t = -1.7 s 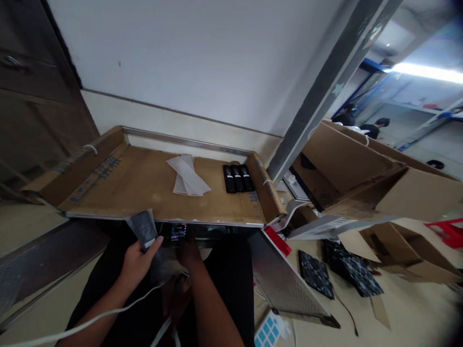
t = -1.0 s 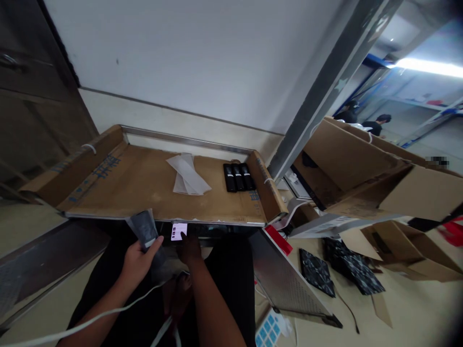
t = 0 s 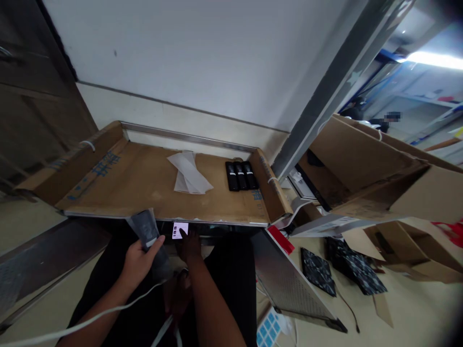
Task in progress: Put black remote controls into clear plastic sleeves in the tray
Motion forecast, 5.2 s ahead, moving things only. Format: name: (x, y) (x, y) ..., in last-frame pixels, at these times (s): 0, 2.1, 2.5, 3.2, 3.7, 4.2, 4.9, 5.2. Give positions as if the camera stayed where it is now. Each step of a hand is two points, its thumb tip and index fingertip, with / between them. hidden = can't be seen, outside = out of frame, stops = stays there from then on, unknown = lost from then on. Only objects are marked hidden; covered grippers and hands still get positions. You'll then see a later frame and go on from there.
black remote control: (151, 245) (150, 245) (150, 245) (150, 245) (153, 253) (154, 259) (154, 266) (155, 269)
clear plastic sleeve: (150, 241) (149, 242) (149, 242) (149, 242) (150, 248) (154, 260) (151, 260) (151, 262)
left hand: (164, 238)/(159, 244) (164, 238)/(159, 243) (164, 238)/(158, 244) (163, 238)/(158, 244) (161, 242)/(161, 241) (132, 227)/(137, 242) (135, 232)/(144, 230) (152, 232)/(150, 239)
right hand: (175, 243)/(181, 231) (180, 247)/(183, 237) (178, 249)/(181, 233) (180, 247)/(183, 237) (150, 271)/(153, 262) (152, 290)/(154, 284) (149, 302)/(149, 284) (148, 299)/(150, 283)

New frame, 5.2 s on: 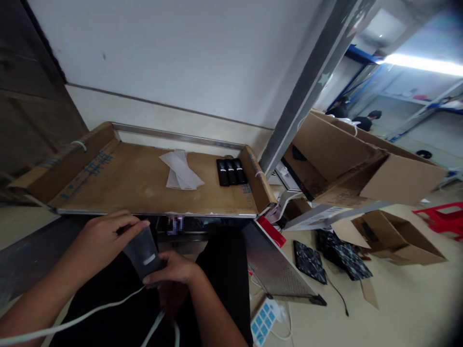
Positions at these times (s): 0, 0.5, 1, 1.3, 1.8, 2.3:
black remote control: (149, 260) (154, 264) (194, 280) (197, 274) (196, 269) (193, 271)
clear plastic sleeve: (145, 253) (149, 197) (153, 152) (177, 156) (178, 170) (178, 169)
right hand: (143, 287)/(144, 274) (141, 298)/(147, 286) (181, 317)/(183, 308) (185, 303)/(187, 300) (182, 296)/(185, 295) (180, 295)/(185, 294)

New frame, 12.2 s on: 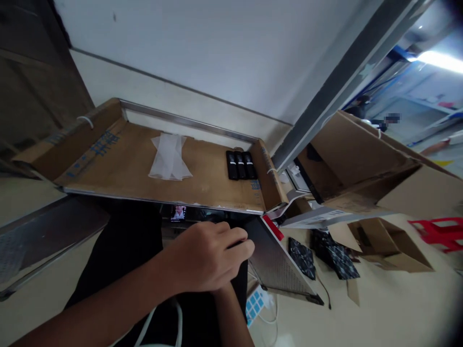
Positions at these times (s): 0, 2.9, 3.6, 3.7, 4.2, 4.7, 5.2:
black remote control: hidden (197, 237) (208, 237) (206, 237) stops
left hand: (241, 251)/(250, 248) (189, 256)/(201, 247) (184, 225)/(180, 245) (185, 228)/(176, 241) (184, 225)/(181, 239) (189, 243)/(185, 245) (190, 244)/(184, 246)

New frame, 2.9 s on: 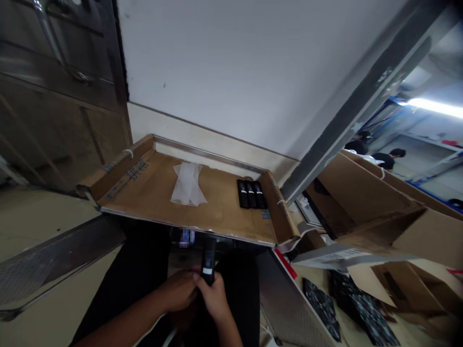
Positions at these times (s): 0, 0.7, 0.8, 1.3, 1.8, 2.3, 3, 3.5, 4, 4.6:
black remote control: (208, 267) (220, 268) (217, 268) stops
left hand: (198, 289)/(210, 279) (196, 253)/(190, 274) (197, 255)/(186, 270) (196, 252)/(191, 268) (199, 273)/(194, 274) (200, 274)/(193, 276) (191, 274)/(195, 281) (188, 275)/(195, 279) unknown
right hand: (196, 274)/(196, 268) (205, 270)/(205, 279) (202, 271)/(203, 281) stops

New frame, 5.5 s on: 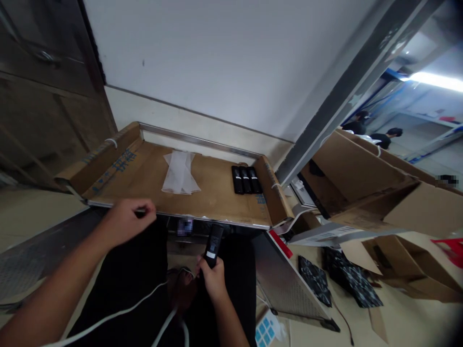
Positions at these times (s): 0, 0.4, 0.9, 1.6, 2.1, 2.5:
black remote control: (212, 252) (213, 251) (214, 251) (176, 269) (174, 261) (168, 256)
clear plastic sleeve: (177, 173) (177, 173) (179, 173) (164, 200) (163, 201) (153, 202)
right hand: (197, 255)/(199, 265) (199, 254)/(201, 264) (199, 254)/(201, 263) (168, 282)/(170, 277) (166, 272)/(168, 267) (159, 268)/(170, 240)

